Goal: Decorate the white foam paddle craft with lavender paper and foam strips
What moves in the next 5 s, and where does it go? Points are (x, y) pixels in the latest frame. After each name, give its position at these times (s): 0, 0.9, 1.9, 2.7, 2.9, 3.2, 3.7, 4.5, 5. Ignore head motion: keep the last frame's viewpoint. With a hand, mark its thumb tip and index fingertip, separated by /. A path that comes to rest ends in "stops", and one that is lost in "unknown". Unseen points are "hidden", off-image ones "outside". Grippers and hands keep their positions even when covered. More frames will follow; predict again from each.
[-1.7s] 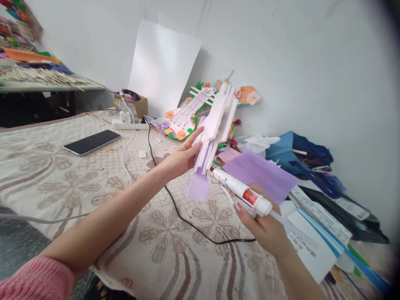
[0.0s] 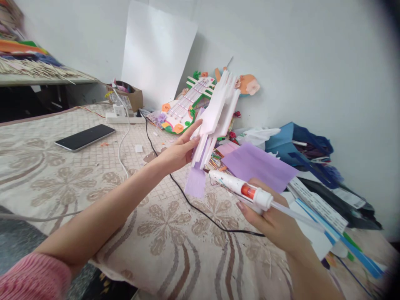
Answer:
white hot glue gun: (241, 188) (241, 185) (238, 187) (220, 192) (219, 192) (223, 191) (224, 193) (241, 188) (230, 174)
right hand: (239, 201)/(249, 207) (240, 198)/(248, 205) (234, 200)/(242, 205) (228, 201)/(222, 194) (226, 200)/(222, 195) (227, 200)/(228, 201) (229, 203)/(231, 205) (237, 198)/(238, 197) (224, 182)/(223, 179)

